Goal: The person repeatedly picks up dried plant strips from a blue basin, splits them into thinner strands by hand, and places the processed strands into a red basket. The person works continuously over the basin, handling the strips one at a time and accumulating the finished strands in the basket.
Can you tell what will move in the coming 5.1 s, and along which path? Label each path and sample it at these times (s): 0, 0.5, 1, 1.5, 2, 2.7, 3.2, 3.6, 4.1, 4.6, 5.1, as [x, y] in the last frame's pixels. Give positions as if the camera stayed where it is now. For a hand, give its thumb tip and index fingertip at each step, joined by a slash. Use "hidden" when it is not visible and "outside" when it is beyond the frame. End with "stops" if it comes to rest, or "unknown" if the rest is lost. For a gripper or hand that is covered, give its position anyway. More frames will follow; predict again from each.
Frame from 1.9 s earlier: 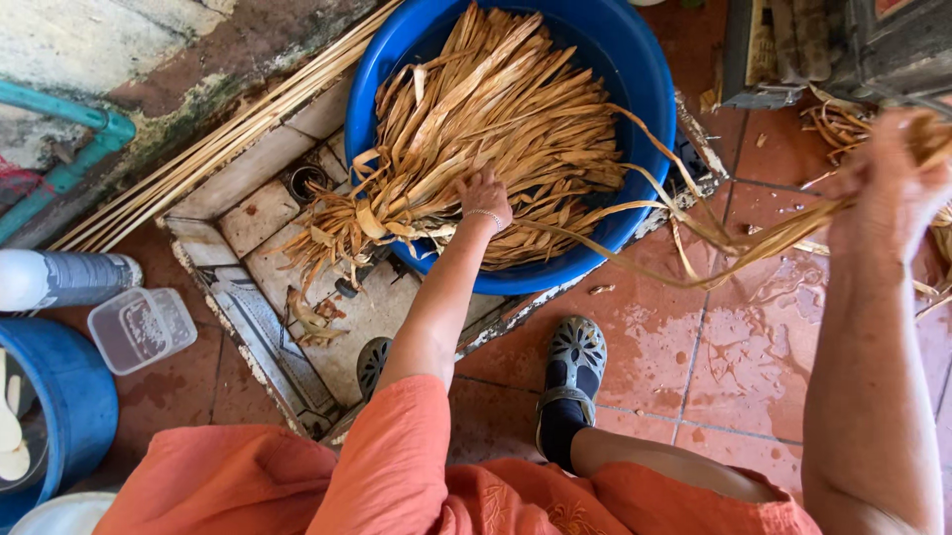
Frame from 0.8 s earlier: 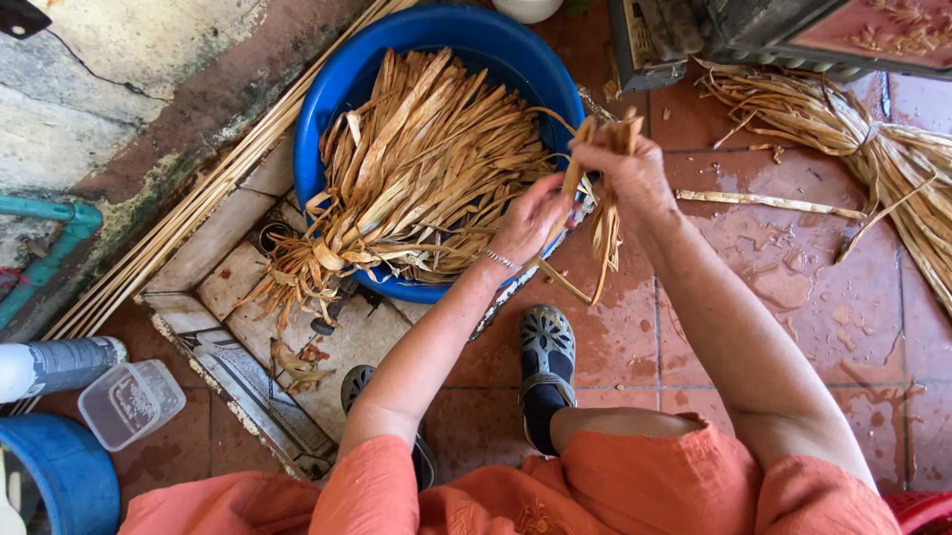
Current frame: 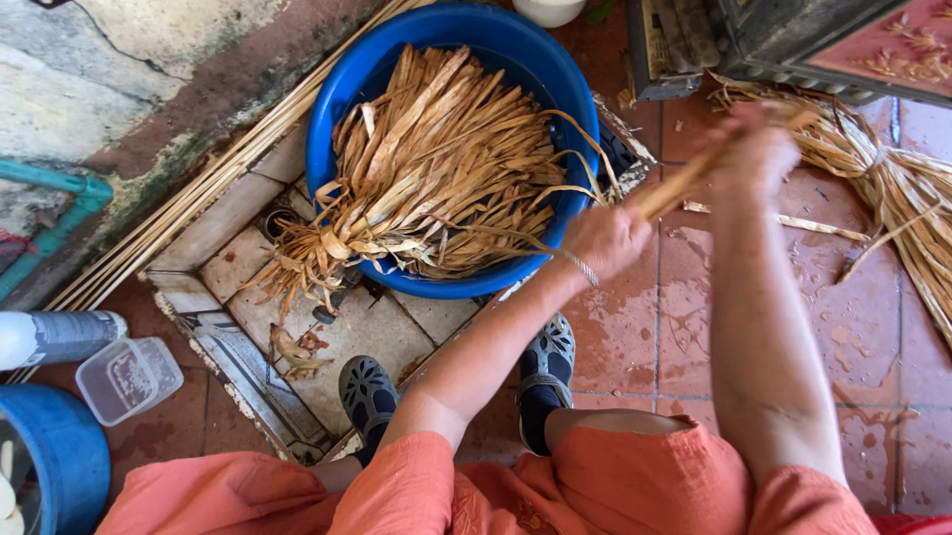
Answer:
large tied bundle of dried plant strips: [424, 171] [424, 171] [424, 171] [424, 171] [424, 171] [424, 171] [424, 171] [424, 171] [424, 171] [427, 160] [446, 148]
small bunch of dried plant strips: [684, 178] [721, 213] [713, 198] [705, 181] [550, 238] [563, 210] [572, 199] [636, 185] [722, 199] [715, 164] [709, 193]
left hand: [641, 214]/[634, 225] [565, 286]/[555, 286] [454, 239]/[461, 230] [469, 179]/[467, 169] [486, 203]/[493, 179] [531, 181]/[533, 170] [563, 177]/[568, 193] [550, 236]/[546, 241] [456, 261]/[449, 264] [404, 258]/[384, 195] [452, 240]/[455, 200]
right hand: [748, 116]/[735, 113] [889, 139]/[867, 140] unknown

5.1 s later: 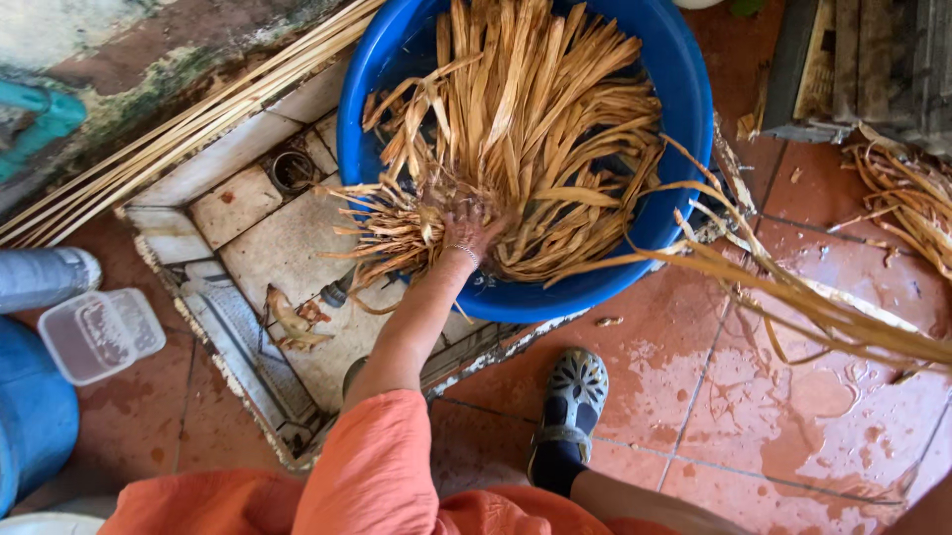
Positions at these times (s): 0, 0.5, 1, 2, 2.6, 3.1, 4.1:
large tied bundle of dried plant strips: [506, 141] [490, 163] [484, 149] [414, 189] stops
small bunch of dried plant strips: [818, 309] [832, 337] [853, 337] [814, 297] [794, 333] [722, 318] [817, 282]
left hand: [493, 260]/[506, 213] [450, 255]/[463, 242] [467, 127]/[488, 89] [440, 228]/[440, 231] [483, 237]/[495, 211] [534, 216]/[530, 212] [792, 283]/[775, 280]
right hand: outside/[938, 314] [934, 279]/[916, 304] [947, 276]/[925, 306] outside/[948, 300] [877, 252]/[874, 266] [730, 248]/[723, 246] [814, 250]/[797, 249]

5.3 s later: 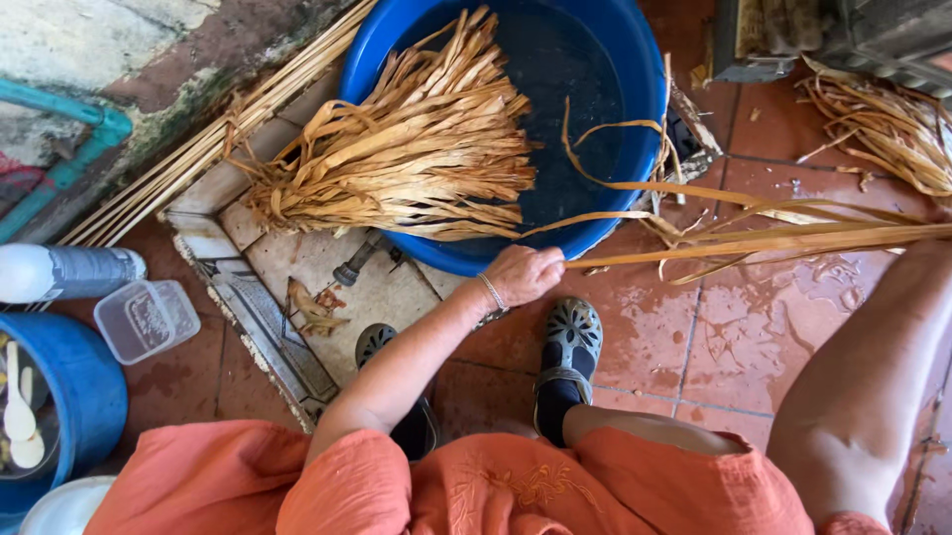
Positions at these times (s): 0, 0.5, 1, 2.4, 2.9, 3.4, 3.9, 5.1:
small bunch of dried plant strips: [788, 238] [772, 180] [648, 228] [802, 208] [772, 169] [710, 196] [657, 205] [804, 197]
left hand: [563, 266]/[555, 268] [475, 214]/[481, 206] [531, 188]/[529, 190] [547, 242]/[538, 247] [489, 231]/[490, 218] [496, 232]/[498, 222] [557, 182]/[557, 178] [491, 238]/[488, 233]
right hand: outside [852, 133]/[883, 129] [635, 153]/[622, 162] outside/[939, 141] [852, 112]/[852, 118] [714, 133]/[716, 130] [638, 156]/[630, 154] outside/[947, 104]

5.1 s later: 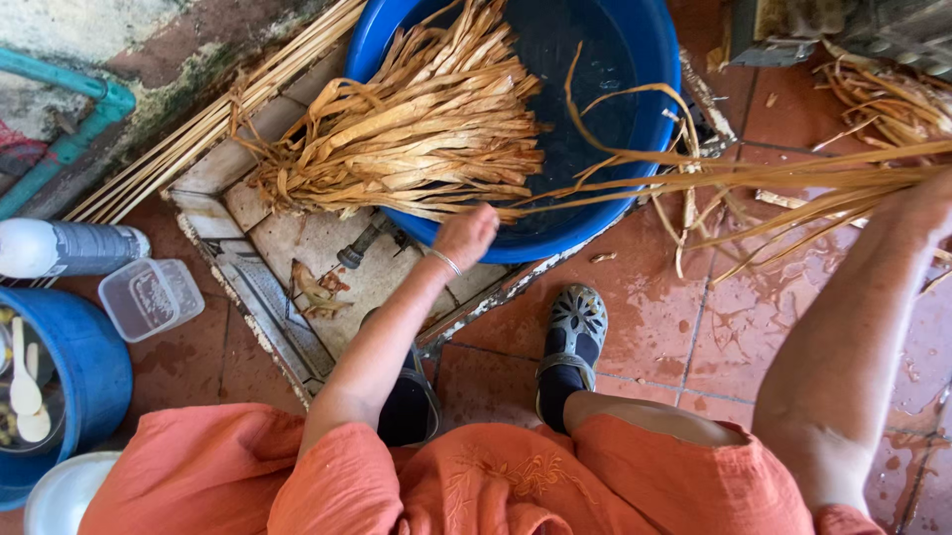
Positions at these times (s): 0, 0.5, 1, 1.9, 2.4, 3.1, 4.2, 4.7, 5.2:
small bunch of dried plant strips: [818, 186] [726, 165] [645, 192] [732, 176] [805, 192] [709, 155] [703, 159] [722, 176] [773, 176]
left hand: [496, 224]/[493, 218] [505, 212]/[503, 204] [576, 176]/[572, 151] [664, 204]/[651, 218] [546, 237]/[541, 238] [492, 220]/[496, 208] [689, 151]/[681, 161] [660, 225]/[646, 240] [563, 241]/[552, 248]
right hand: outside [767, 96]/[771, 91] [612, 159]/[607, 157] [810, 111]/[808, 122] outside [747, 106]/[747, 105] [712, 118]/[701, 119] [813, 117]/[791, 128] [948, 118]/[930, 124]

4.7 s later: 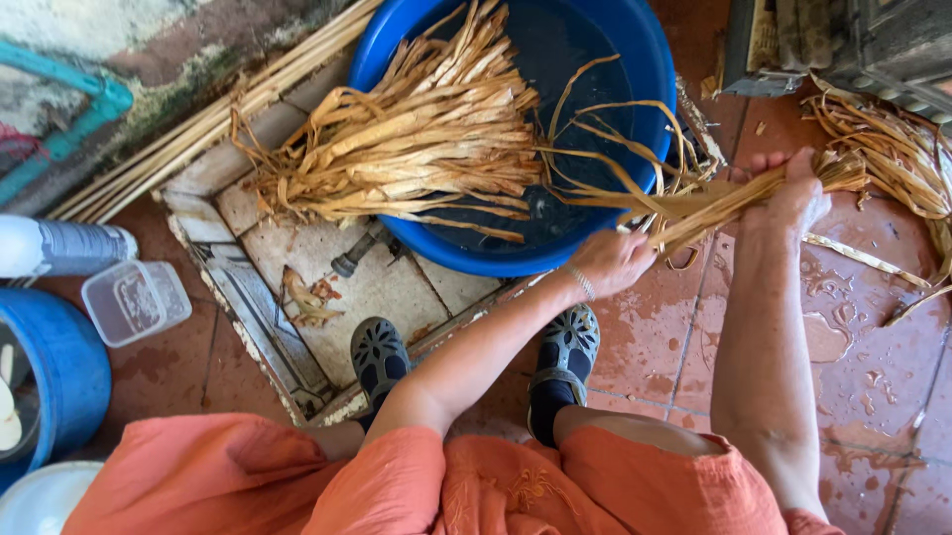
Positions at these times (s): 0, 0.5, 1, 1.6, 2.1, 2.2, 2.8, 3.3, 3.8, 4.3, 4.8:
small bunch of dried plant strips: [714, 202] [763, 205] [787, 160] [632, 199] [686, 195] [701, 192] [784, 202] [800, 180] [677, 200] [650, 204] [721, 199]
left hand: [654, 247]/[640, 260] [559, 260]/[548, 265] [479, 231]/[489, 217] [590, 186]/[594, 184] [660, 186]/[650, 191] [658, 198]/[646, 205] [531, 250]/[523, 248] [477, 234]/[478, 220] [511, 213]/[509, 216] [611, 201]/[610, 203] [663, 221]/[646, 236]
right hand: [800, 150]/[780, 160] [925, 157]/[908, 161] [887, 120]/[908, 121] [610, 174]/[609, 169] [700, 142]/[699, 149] [756, 128]/[775, 130] [951, 145]/[938, 156] [941, 126]/[916, 132] [659, 169]/[677, 163] [633, 169]/[633, 168] [799, 139]/[802, 145]

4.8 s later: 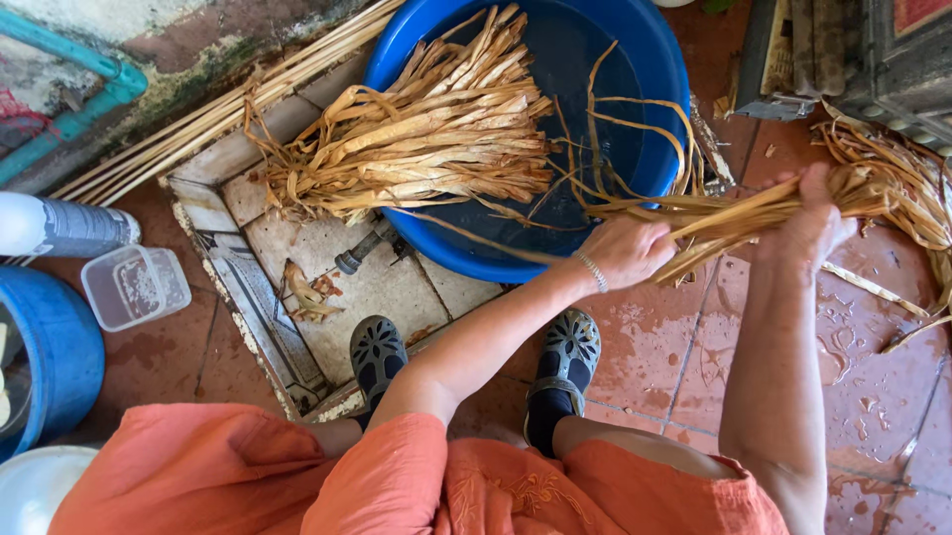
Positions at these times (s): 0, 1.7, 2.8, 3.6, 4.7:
small bunch of dried plant strips: [729, 220] [623, 118] [558, 166] [647, 163] [552, 235]
left hand: [670, 238]/[653, 252] [527, 213]/[510, 206] [525, 231]/[520, 220] [701, 193]/[654, 179] [451, 186]/[446, 152]
right hand: [808, 165]/[811, 171] outside [558, 200]/[574, 171] [584, 201]/[608, 161] [633, 330]/[648, 326]

